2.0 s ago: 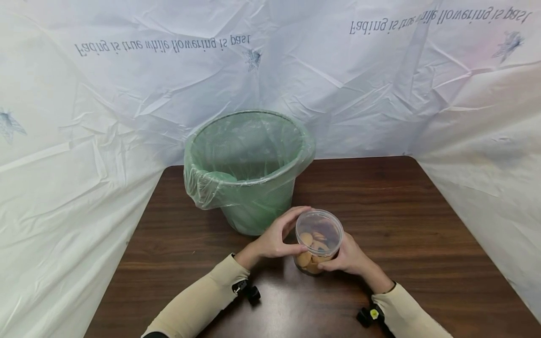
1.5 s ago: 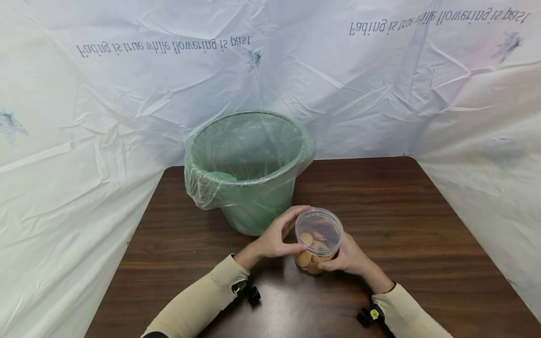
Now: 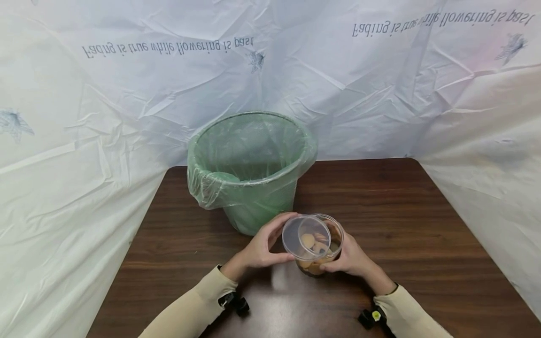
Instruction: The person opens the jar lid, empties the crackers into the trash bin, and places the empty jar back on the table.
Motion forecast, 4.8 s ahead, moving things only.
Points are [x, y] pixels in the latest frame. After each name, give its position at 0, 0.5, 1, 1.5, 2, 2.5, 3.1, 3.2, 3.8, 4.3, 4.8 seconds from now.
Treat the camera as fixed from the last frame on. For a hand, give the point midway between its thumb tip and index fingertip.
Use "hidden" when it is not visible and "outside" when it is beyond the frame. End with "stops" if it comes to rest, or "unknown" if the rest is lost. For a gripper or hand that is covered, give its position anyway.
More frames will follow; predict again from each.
clear round plastic lid: [306, 238] [302, 240] [299, 243] [295, 245] [294, 248] [291, 250] [289, 250] [288, 251] [282, 253] [278, 255] [277, 256]
left hand: [298, 237] [294, 239] [290, 243] [286, 246] [284, 250] [282, 253] [279, 254] [278, 254] [272, 256] [269, 259] [269, 259]

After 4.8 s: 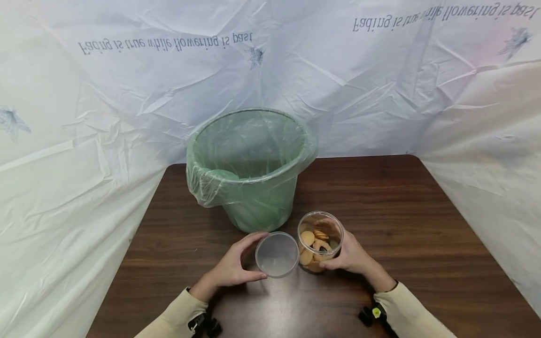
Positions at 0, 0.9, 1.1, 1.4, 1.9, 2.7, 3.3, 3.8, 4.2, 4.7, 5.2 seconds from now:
clear round plastic lid: [277, 254] [278, 260] stops

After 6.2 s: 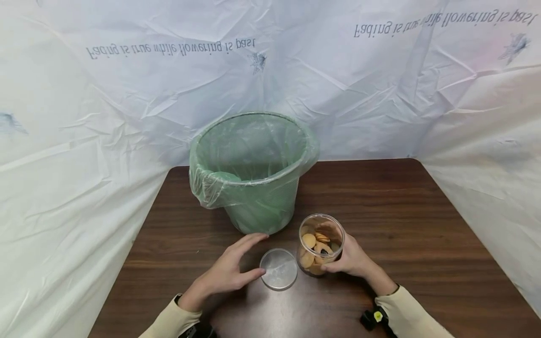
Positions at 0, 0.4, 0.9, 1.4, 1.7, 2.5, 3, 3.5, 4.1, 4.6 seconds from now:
left hand: [267, 255] [267, 255] [258, 245] [251, 237] [247, 232] [230, 216] [219, 212] [206, 204] [193, 193] [188, 183]

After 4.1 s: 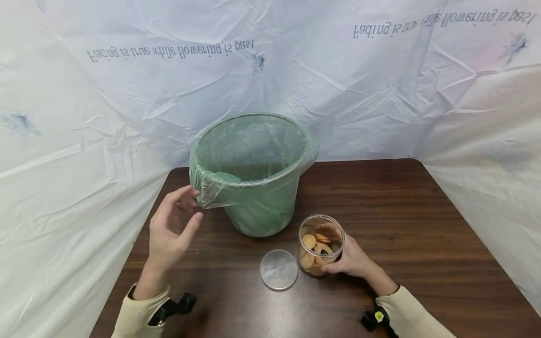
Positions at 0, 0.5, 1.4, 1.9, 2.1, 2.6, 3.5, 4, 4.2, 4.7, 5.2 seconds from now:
left hand: [196, 203] [190, 192] [190, 174] [190, 165] [191, 162] [192, 158] [198, 154] stops

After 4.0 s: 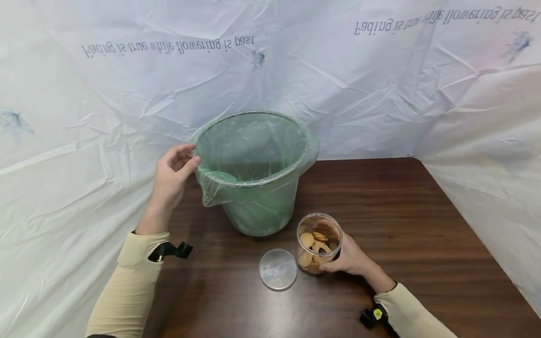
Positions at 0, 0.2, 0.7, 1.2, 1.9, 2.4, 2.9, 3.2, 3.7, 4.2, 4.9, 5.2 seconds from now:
clear plastic jar of crackers: [318, 244] [318, 244] [319, 242] [322, 240] [326, 234] [328, 229] [330, 225] [331, 222] [335, 219] [338, 214] [339, 207] [341, 204]
right hand: [321, 246] [321, 246] [322, 244] [326, 240] [330, 234] [332, 229] [335, 224] [336, 222] [340, 217] [343, 213] [344, 206] [346, 204]

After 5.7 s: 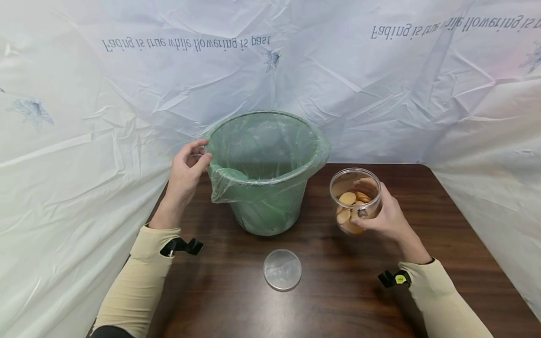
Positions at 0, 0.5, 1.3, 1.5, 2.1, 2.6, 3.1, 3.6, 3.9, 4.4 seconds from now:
clear plastic jar of crackers: [354, 202] [357, 198] [361, 190] [362, 187] [364, 182] [368, 175] [369, 168] [366, 162] [365, 158] [363, 154]
right hand: [360, 202] [362, 198] [367, 189] [367, 187] [370, 183] [373, 177] [375, 168] [371, 163] [369, 161] [368, 157]

